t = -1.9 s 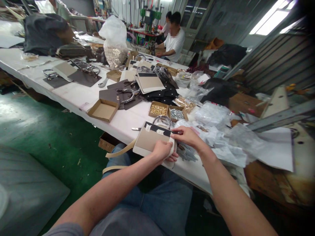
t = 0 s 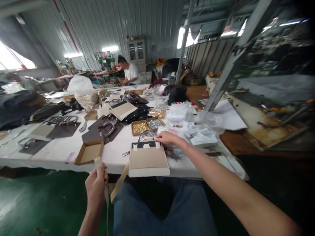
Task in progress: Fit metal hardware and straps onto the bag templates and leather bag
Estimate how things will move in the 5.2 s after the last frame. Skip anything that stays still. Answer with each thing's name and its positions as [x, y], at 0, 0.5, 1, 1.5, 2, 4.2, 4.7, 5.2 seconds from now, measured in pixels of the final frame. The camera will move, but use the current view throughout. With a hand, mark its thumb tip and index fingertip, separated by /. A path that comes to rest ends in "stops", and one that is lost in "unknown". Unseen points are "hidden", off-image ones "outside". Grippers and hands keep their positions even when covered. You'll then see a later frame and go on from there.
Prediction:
beige-backed bag panel with handle: [149, 159] [148, 159] [147, 160] [147, 160] [145, 163] hidden [63, 123] [63, 123]
beige tape strip on a roll: [107, 190] [112, 184] [107, 184] [108, 187] [106, 192] hidden hidden [116, 175]
left hand: [105, 163]/[107, 170] [116, 157]/[118, 163] [111, 155]/[112, 162] [111, 156]/[113, 163] [103, 167]/[108, 171] unknown
right hand: [156, 141]/[160, 144] [158, 146]/[157, 145] [155, 146]/[156, 141] [148, 146]/[155, 142] [150, 144]/[152, 143] unknown

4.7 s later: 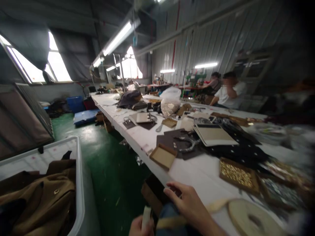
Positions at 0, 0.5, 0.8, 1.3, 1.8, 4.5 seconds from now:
beige tape strip on a roll: hidden [193, 214] [195, 214] [194, 169] [190, 174] [172, 182]
brown leather bag panel with handle and straps: [215, 135] [215, 135] [215, 135] [215, 135] [216, 132] [301, 125]
right hand: [166, 185]/[165, 184] outside/[204, 229] [219, 234]/outside [248, 148]/[241, 152] [221, 138]/[221, 135] outside

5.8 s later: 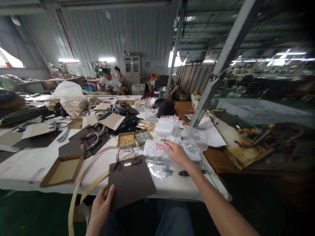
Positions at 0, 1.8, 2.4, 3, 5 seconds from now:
small gold metal clasp: hidden [132, 207] [127, 216] [123, 225] hidden
left hand: [115, 184]/[113, 185] [131, 210]/[131, 203] [129, 225]/[131, 201] [119, 223]/[129, 212] unknown
right hand: [169, 147]/[165, 144] [133, 211]/[134, 205] [135, 228]/[128, 220] [131, 221]/[126, 218] unknown

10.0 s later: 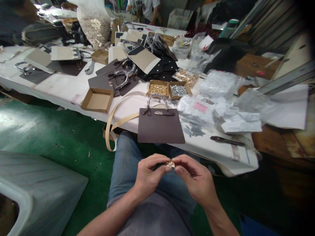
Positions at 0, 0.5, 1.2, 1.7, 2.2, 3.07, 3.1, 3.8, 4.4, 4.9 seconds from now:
small gold metal clasp: [170, 165] [174, 166] [171, 165] [169, 164] [171, 163] hidden hidden hidden hidden [165, 113]
left hand: [173, 168]/[173, 163] [174, 169]/[175, 163] [172, 166]/[174, 163] [169, 165]/[171, 161] [172, 163]/[173, 161] [150, 117]/[141, 109] [151, 117]/[142, 109] [147, 112]/[148, 109] [152, 113]/[147, 116] [151, 113]/[148, 117]
right hand: [174, 167]/[173, 165] [176, 168]/[175, 166] [175, 167]/[173, 165] [173, 167]/[171, 165] [174, 166]/[172, 163] [163, 129]/[160, 127] [163, 128]/[160, 127] [165, 121]/[163, 122] [172, 104]/[172, 104] [168, 114]/[165, 112]

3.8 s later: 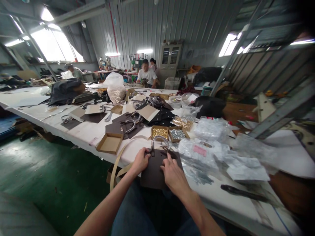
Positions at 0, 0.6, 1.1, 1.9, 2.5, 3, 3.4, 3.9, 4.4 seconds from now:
brown leather bag panel with handle and straps: [158, 168] [165, 174] [164, 176] [164, 176] [166, 177] stops
left hand: [149, 155]/[149, 153] [153, 157]/[149, 159] [152, 157]/[149, 160] [154, 155]/[148, 160] [154, 157]/[147, 161] [151, 158]/[149, 154] [149, 161]/[150, 155] [149, 162]/[150, 158] [150, 161]/[148, 160]
right hand: [164, 165]/[163, 165] [167, 149]/[169, 149] [166, 158]/[164, 156] [165, 160]/[161, 159] [164, 160]/[161, 162] [164, 161]/[161, 163] [162, 162]/[162, 165] stops

